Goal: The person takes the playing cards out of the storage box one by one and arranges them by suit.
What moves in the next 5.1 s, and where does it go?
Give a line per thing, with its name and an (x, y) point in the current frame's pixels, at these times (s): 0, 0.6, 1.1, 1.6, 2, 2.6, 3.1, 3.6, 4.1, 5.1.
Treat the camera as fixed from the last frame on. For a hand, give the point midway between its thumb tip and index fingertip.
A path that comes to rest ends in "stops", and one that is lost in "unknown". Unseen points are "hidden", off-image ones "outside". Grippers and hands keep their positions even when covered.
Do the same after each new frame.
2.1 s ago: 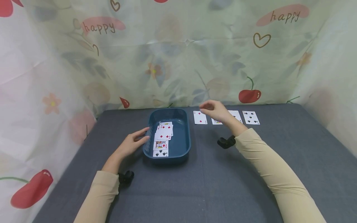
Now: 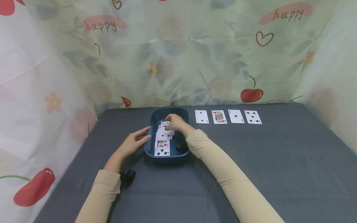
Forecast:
four of diamonds card: (165, 132) (164, 133) (160, 130) (167, 121) (178, 118) (196, 117) (204, 123) (205, 130) stops
right hand: (165, 125) (167, 129) (162, 121) (168, 112) (181, 109) (200, 108) (207, 115) (208, 122) (206, 124) (206, 119)

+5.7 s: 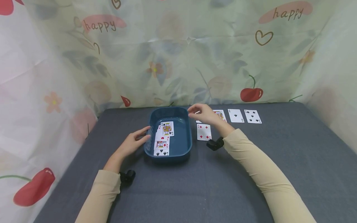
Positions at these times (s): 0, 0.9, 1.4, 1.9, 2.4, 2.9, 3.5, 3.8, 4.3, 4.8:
king of spades card: (167, 129) (167, 129) (167, 129) (168, 129) (167, 129) (167, 133) (163, 129) (163, 125) (169, 121) (187, 118)
right hand: (188, 114) (163, 116) (164, 121) (166, 125) (167, 127) (167, 129) (166, 120) (165, 116) (170, 112) (189, 108)

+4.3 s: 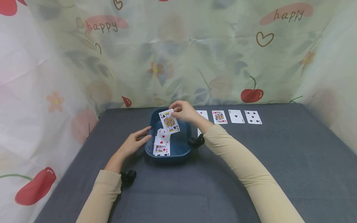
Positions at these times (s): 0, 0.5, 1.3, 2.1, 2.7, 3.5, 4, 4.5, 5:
king of spades card: (170, 121) (188, 119) (226, 121) (256, 129) (263, 133) (259, 133) stops
right hand: (171, 112) (189, 108) (227, 110) (256, 117) (262, 124) (260, 122) (231, 114) (198, 113) (172, 115)

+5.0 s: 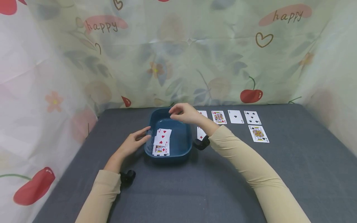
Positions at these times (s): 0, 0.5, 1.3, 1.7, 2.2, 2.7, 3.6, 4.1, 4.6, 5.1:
three of hearts card: (163, 137) (163, 137) (162, 137) (162, 137) (163, 138) (162, 132) (169, 124) (181, 121) (197, 122) (217, 124)
right hand: (171, 115) (161, 120) (164, 131) (165, 133) (165, 132) (165, 125) (172, 115) (185, 112) (200, 112) (219, 116)

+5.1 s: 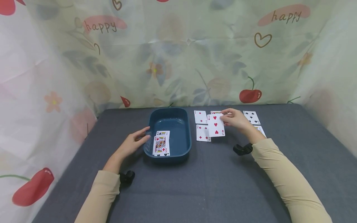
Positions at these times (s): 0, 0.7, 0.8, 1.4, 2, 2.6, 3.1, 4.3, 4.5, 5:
three of hearts card: (216, 125) (223, 132) (222, 133) (219, 133) stops
queen of diamonds card: (160, 145) (160, 145) (160, 145) (160, 145) (160, 145) (160, 145) (160, 145) (158, 139) (159, 136) (163, 130)
right hand: (218, 116) (225, 124) (225, 125) (222, 122) (193, 116) (164, 120) (160, 129) (161, 129) (161, 125) (166, 119)

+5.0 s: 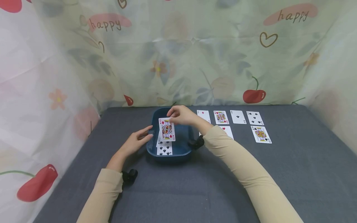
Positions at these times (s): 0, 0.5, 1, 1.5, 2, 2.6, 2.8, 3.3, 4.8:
queen of diamonds card: (167, 129) (178, 123) (193, 122) (206, 126) (210, 140) (209, 151) (208, 151) (206, 157) (206, 157)
right hand: (169, 119) (181, 113) (198, 112) (211, 117) (213, 130) (211, 140) (210, 140) (200, 128) (162, 135)

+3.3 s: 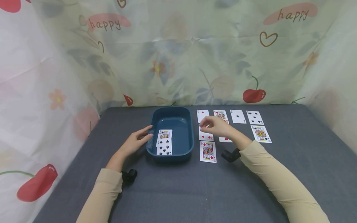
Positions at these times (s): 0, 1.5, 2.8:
right hand: (200, 128) (162, 135) (162, 131)

